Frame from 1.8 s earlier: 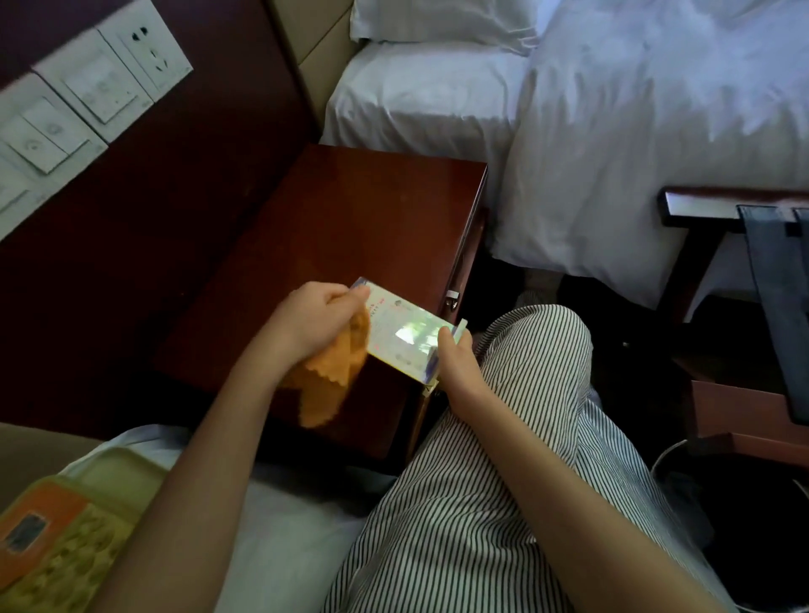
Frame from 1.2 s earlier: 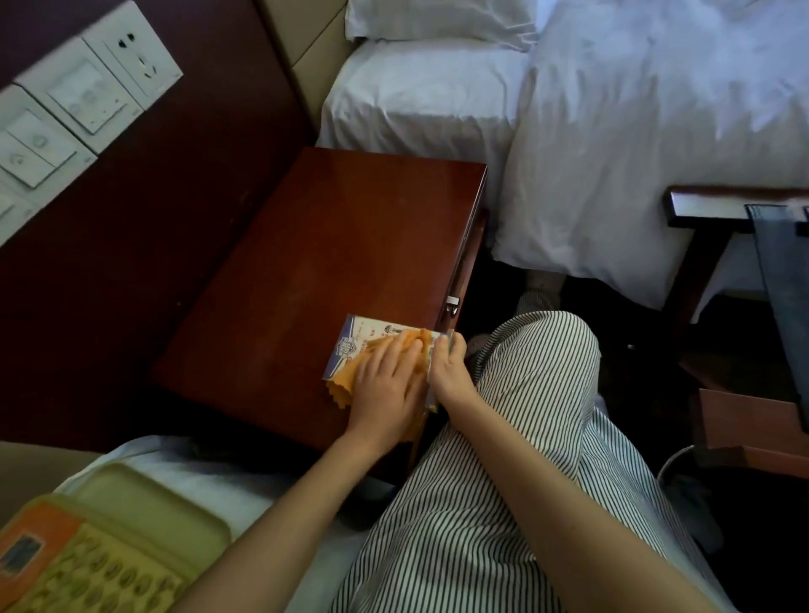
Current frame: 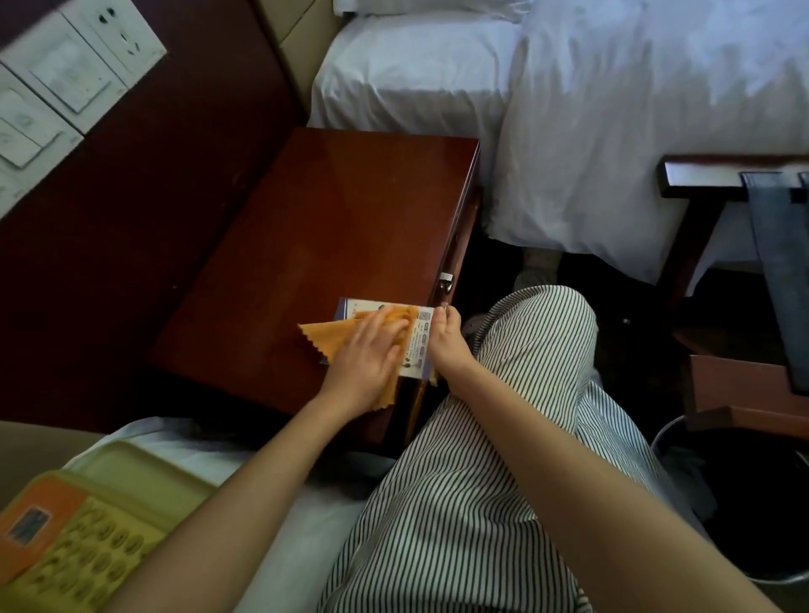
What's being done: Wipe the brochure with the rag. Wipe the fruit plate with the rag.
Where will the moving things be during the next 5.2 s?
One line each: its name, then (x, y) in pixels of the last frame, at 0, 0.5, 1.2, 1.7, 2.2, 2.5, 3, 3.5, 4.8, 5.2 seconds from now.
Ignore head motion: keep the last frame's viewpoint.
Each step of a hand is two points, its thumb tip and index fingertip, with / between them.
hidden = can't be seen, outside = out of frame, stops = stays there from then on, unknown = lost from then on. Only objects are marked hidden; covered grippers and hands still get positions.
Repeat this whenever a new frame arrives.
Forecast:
orange rag: (354, 340) (354, 339) (476, 225) (748, 264) outside outside outside outside (439, 206) (396, 289)
white and blue brochure stand: (383, 337) (379, 341) (506, 249) (729, 268) (802, 333) outside (803, 320) stops
purple apple-shaped plate: hidden hidden outside outside outside outside outside outside (472, 239) (391, 295)
left hand: (395, 342)/(400, 314) (392, 333)/(392, 312) (511, 233)/(524, 203) (781, 245)/outside outside outside outside outside (431, 196)/(421, 156) (398, 286)/(412, 265)
right hand: (437, 305)/(441, 304) (426, 312)/(437, 310) (571, 260)/(568, 258) outside outside outside outside outside (494, 268)/(524, 223) (425, 314)/(435, 270)

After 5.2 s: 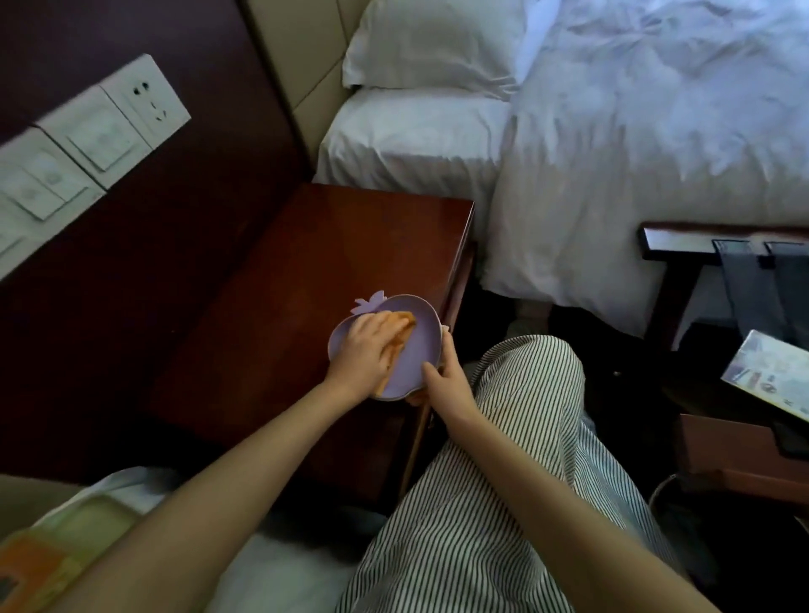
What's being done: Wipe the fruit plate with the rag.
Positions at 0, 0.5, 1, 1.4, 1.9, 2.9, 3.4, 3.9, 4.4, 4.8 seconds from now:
orange rag: (394, 341) (406, 374) (385, 344) (369, 347) (391, 386) (368, 349) (384, 383) (371, 403) (320, 395) (349, 380)
purple apple-shaped plate: (389, 346) (381, 352) (377, 352) (379, 354) (382, 360) (412, 337) (429, 320) (420, 333) (452, 327) (458, 341)
green apple-shaped plate: hidden hidden hidden hidden hidden hidden hidden (377, 364) (343, 325) (401, 315)
left hand: (397, 339)/(410, 317) (399, 387)/(425, 365) (399, 343)/(413, 310) (358, 367)/(380, 336) (374, 396)/(411, 384) (372, 361)/(387, 342) (375, 306)/(417, 322) (368, 323)/(403, 324) (289, 327)/(312, 338) (337, 306)/(350, 323)
right hand: (422, 367)/(433, 324) (431, 360)/(432, 330) (428, 361)/(426, 331) (425, 357)/(418, 327) (426, 362)/(421, 331) (458, 352)/(464, 316) (460, 368)/(466, 334) (466, 357)/(461, 354) (494, 361)/(497, 343) (482, 346)/(492, 326)

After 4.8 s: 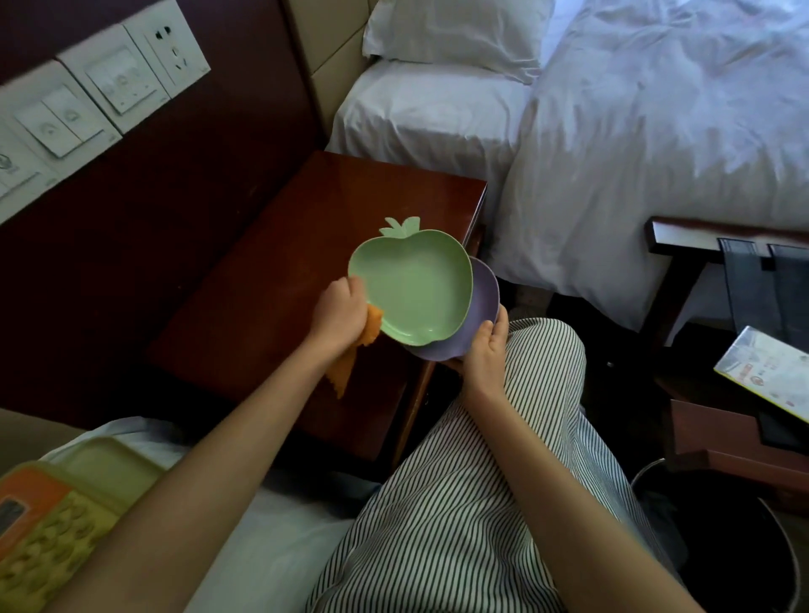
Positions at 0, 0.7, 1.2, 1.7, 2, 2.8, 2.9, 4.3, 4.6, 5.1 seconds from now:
orange rag: (355, 344) (364, 309) (438, 318) (439, 292) (403, 331) (406, 330) (418, 343) (777, 407) (777, 405) outside
green apple-shaped plate: (411, 284) (434, 304) (424, 314) (427, 311) (428, 319) (431, 322) (433, 317) outside (807, 381) outside
left hand: (350, 270)/(360, 290) (337, 256)/(344, 264) (435, 288)/(437, 273) (435, 311)/(446, 274) (401, 332)/(416, 313) (403, 329)/(423, 317) (415, 342)/(440, 335) (794, 390)/outside (783, 390)/(803, 384) outside
right hand: (487, 321)/(498, 303) (452, 345)/(470, 308) (457, 334)/(468, 307) (466, 334)/(464, 305) (467, 331)/(462, 307) (471, 327)/(470, 306) (476, 326)/(481, 302) outside outside outside

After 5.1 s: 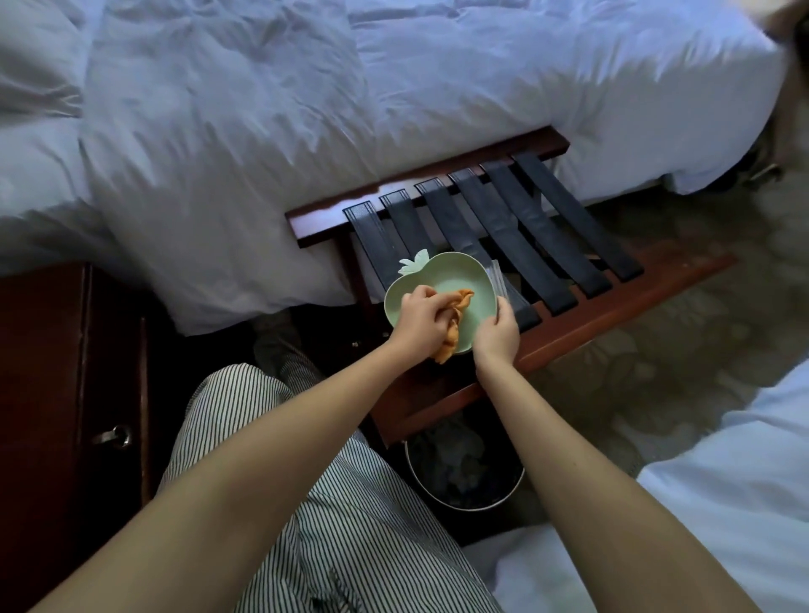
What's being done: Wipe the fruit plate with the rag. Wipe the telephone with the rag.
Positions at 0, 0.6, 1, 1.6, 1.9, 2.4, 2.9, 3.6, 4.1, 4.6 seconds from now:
orange rag: (453, 324) (440, 321) (425, 327) (272, 365) (15, 464) outside hidden outside outside outside
green apple-shaped plate: (441, 301) (444, 309) (444, 313) (437, 328) (437, 328) hidden hidden hidden hidden hidden
left hand: (446, 308)/(458, 294) (435, 312)/(445, 297) (423, 314)/(432, 301) (271, 327)/(284, 324) outside outside unknown
right hand: (496, 318)/(491, 296) (485, 335)/(504, 309) (478, 319)/(490, 296) (280, 329)/(272, 318) (2, 432)/outside outside unknown

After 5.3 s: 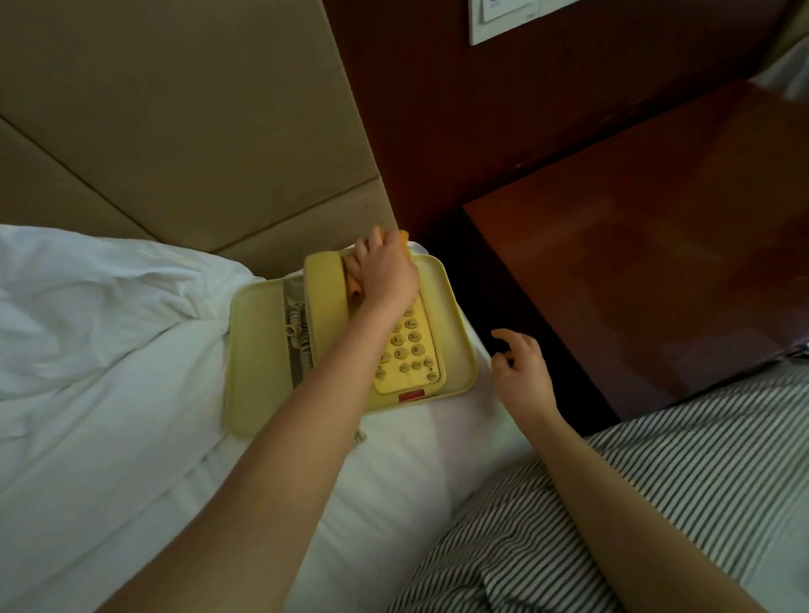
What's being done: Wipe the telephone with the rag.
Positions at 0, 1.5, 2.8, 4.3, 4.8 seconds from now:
orange rag: (379, 258) (357, 358) (360, 268) (459, 293) (479, 324)
left hand: (397, 258)/(399, 231) (367, 378)/(382, 370) (433, 264)/(436, 263) (449, 319)/(454, 270) (458, 331)/(474, 306)
right hand: (498, 349)/(494, 327) (480, 379)/(456, 341) (483, 382)/(472, 343) (510, 352)/(507, 339) (518, 350)/(514, 337)

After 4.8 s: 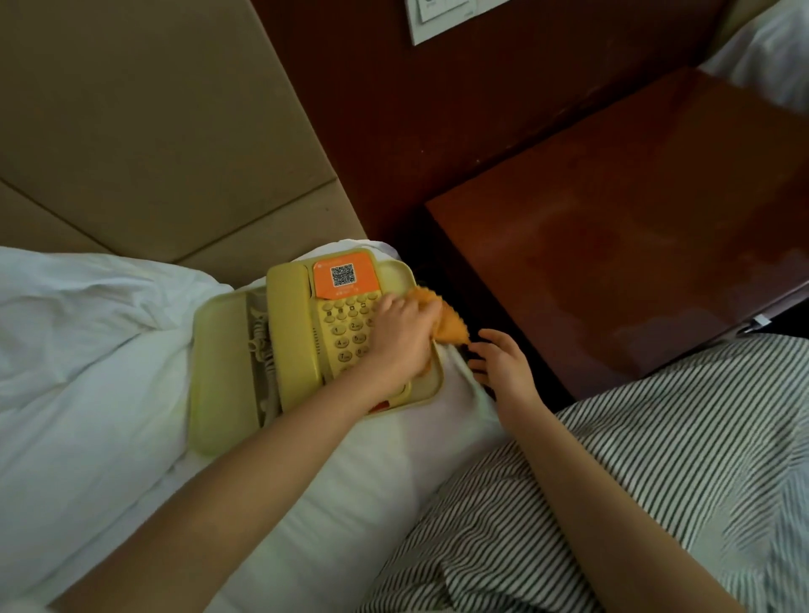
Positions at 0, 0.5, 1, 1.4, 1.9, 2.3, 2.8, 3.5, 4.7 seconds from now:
orange rag: (440, 319) (267, 339) (254, 328) (292, 321) (260, 293) (265, 362) (260, 384) (253, 346) (203, 380)
yellow telephone with orange sticker: (334, 334) (334, 334) (339, 338) (369, 329) (371, 327) (369, 329) stops
left hand: (419, 326)/(435, 301) (249, 330)/(251, 317) (257, 342)/(250, 318) (296, 336)/(285, 310) (265, 320)/(268, 289) (254, 399)/(270, 369) (247, 416)/(270, 381) (249, 379)/(253, 344) (202, 362)/(201, 350)
right hand: (479, 341)/(476, 329) (388, 344)/(414, 301) (378, 335)/(414, 289) (411, 330)/(425, 286) (412, 342)/(440, 304) (405, 348)/(429, 312) (408, 351)/(431, 316) (413, 350)/(423, 326) (411, 352)/(415, 331)

